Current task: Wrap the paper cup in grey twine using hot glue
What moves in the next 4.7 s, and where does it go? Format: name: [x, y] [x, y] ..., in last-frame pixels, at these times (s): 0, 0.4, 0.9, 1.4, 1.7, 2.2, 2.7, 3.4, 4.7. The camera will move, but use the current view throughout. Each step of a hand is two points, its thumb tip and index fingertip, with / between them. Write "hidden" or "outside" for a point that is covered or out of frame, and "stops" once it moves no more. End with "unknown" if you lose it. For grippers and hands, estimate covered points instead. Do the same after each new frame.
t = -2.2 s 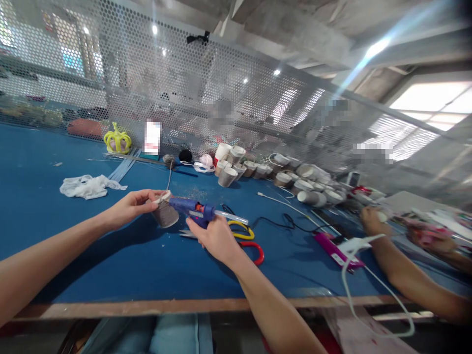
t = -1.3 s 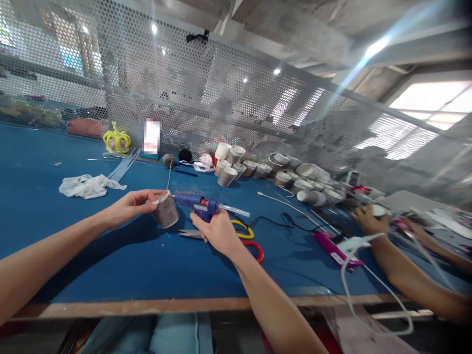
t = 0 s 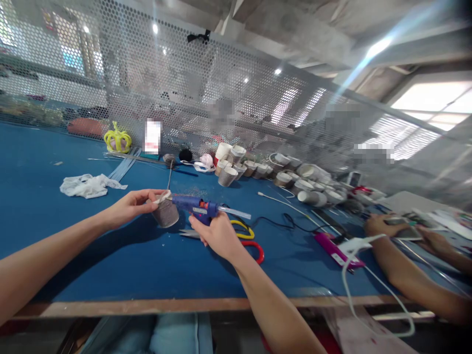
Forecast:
paper cup wrapped in grey twine: [166, 210] [167, 211] [166, 211] [166, 211] [166, 212] [167, 215] [167, 217] [167, 223] [170, 225]
blue hot glue gun: [201, 208] [198, 211] [203, 203] [205, 197] [216, 186] [207, 194] [214, 198] stops
grey twine strand: [170, 179] [170, 179] [170, 179] [170, 179] [170, 179] [170, 179] [177, 180] [187, 194] [185, 190]
left hand: [160, 204]/[156, 209] [161, 204]/[157, 209] [161, 205]/[156, 210] [160, 205]/[155, 209] [160, 207]/[155, 211] [161, 212]/[157, 216] [161, 215]/[159, 219] [160, 210]/[158, 215] [157, 209]/[154, 214]
right hand: [191, 217]/[199, 229] [189, 219]/[195, 229] [194, 211]/[201, 225] [195, 206]/[198, 218] [207, 192]/[211, 197] [207, 193]/[211, 200] [171, 187]/[171, 191] [190, 191]/[188, 194] [179, 195]/[184, 207]

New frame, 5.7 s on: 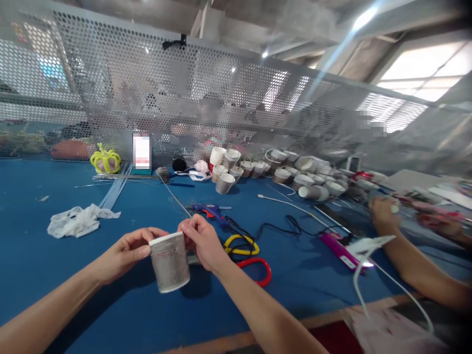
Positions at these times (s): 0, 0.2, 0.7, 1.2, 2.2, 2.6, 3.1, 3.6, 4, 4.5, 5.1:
paper cup wrapped in grey twine: [170, 263] [169, 261] [162, 261] [157, 260] [155, 268] [154, 272] [156, 271] [158, 268] [159, 267] [162, 267] [159, 264]
grey twine strand: [184, 210] [186, 210] [176, 219] [172, 225] [167, 235] [165, 235] [166, 234] [163, 237] [156, 239] stops
left hand: [151, 247]/[153, 251] [153, 246]/[158, 247] [160, 254]/[159, 251] [157, 249]/[151, 251] [153, 253]/[148, 257] [155, 259]/[149, 263] [154, 260]/[155, 262] [156, 260]/[158, 258] [158, 258]/[160, 253] [161, 266]/[168, 252] [160, 258]/[157, 255]
right hand: [182, 224]/[190, 231] [183, 227]/[192, 232] [173, 235]/[182, 240] [171, 235]/[183, 240] [165, 239]/[177, 241] [164, 235]/[172, 237] [163, 234]/[172, 236] [172, 231]/[170, 234] [158, 245]/[162, 239] [157, 243]/[162, 243] [166, 236]/[172, 237]

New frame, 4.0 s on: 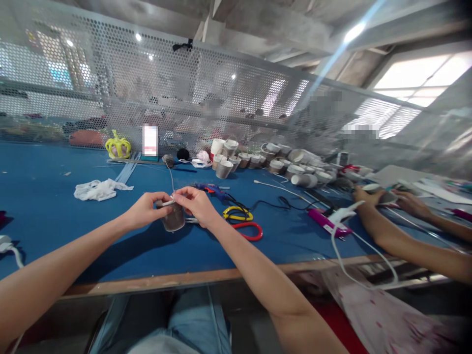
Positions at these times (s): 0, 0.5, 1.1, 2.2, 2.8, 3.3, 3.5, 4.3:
paper cup wrapped in grey twine: [173, 216] [176, 217] [173, 214] [174, 211] [173, 210] [173, 206] [175, 207] [181, 222]
blue hot glue gun: [213, 189] [213, 189] [213, 189] [213, 189] [212, 190] [215, 170] [198, 177] [184, 171]
grey twine strand: [173, 186] [173, 186] [173, 186] [179, 186] [167, 177] stops
right hand: [173, 196]/[175, 197] [173, 196]/[175, 200] [179, 192]/[183, 196] [191, 181]/[189, 185] [216, 185]/[221, 186] [210, 183]/[210, 182] [192, 189]/[189, 189] [178, 181]/[176, 180]

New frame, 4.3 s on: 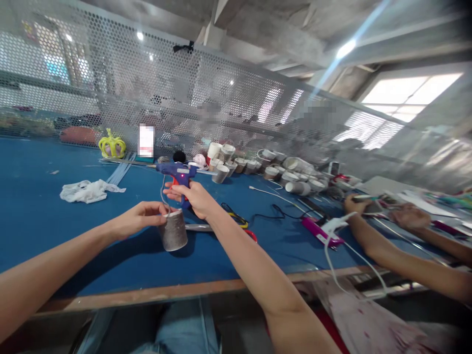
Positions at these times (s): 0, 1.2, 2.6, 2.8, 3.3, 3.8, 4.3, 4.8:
paper cup wrapped in grey twine: [174, 230] [166, 207] stops
blue hot glue gun: [179, 175] [189, 207] [194, 203] [194, 202] [193, 203] [194, 204] [195, 200] [195, 199]
left hand: [169, 218]/[165, 222] [161, 201]/[157, 206] [158, 203]/[156, 206] stops
right hand: [172, 186]/[170, 185] [183, 214]/[187, 223] [185, 210]/[191, 225] [186, 209]/[192, 223] [183, 212]/[189, 225] [185, 210]/[190, 223] [186, 208]/[191, 222] [186, 206]/[191, 221]

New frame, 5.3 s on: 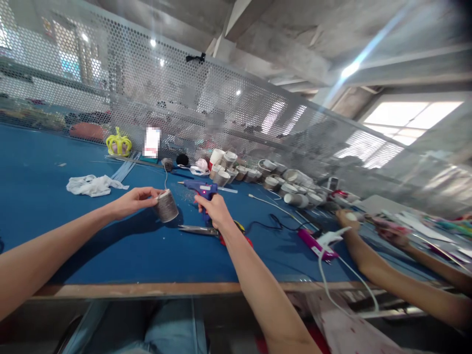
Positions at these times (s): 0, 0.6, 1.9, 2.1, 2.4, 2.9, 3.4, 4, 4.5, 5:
paper cup wrapped in grey twine: [167, 206] [165, 213] [163, 213] [162, 213] [162, 213] [161, 213] [158, 214] stops
blue hot glue gun: [204, 189] [193, 196] [205, 202] stops
grey twine strand: [165, 181] [165, 181] [180, 184] [177, 186] [174, 186] [172, 187] stops
left hand: [160, 201]/[157, 204] [161, 210]/[159, 215] [156, 205]/[156, 208] [156, 205]/[155, 209] [155, 206]/[152, 209] [153, 206]/[152, 210] [159, 209]/[157, 207] stops
right hand: [195, 196]/[197, 201] [189, 194]/[195, 202] [186, 182]/[184, 191] [184, 183]/[182, 191] [179, 186]/[176, 192] [172, 201]/[167, 195] [169, 201]/[164, 199] [167, 206]/[162, 203] [169, 204]/[165, 202] [168, 204]/[166, 202]

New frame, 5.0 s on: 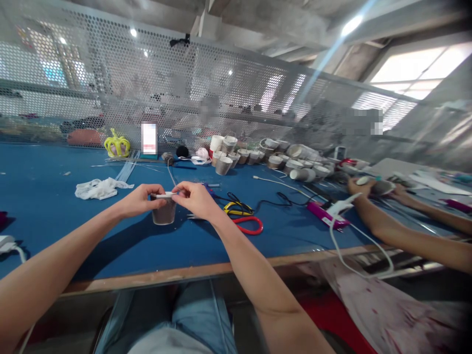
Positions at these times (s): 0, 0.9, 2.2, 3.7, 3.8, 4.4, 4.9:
paper cup wrapped in grey twine: [164, 209] [164, 209] [169, 202] [167, 198] stops
blue hot glue gun: [209, 190] [209, 190] [201, 185] [194, 189] stops
grey twine strand: [173, 181] [173, 178] [156, 173] stops
left hand: [167, 202]/[165, 203] [167, 201]/[164, 205] [166, 196]/[164, 200] [164, 190]/[160, 195] stops
right hand: [174, 197]/[172, 195] [174, 190]/[171, 188] [205, 190]/[205, 192] [189, 198]/[193, 208] stops

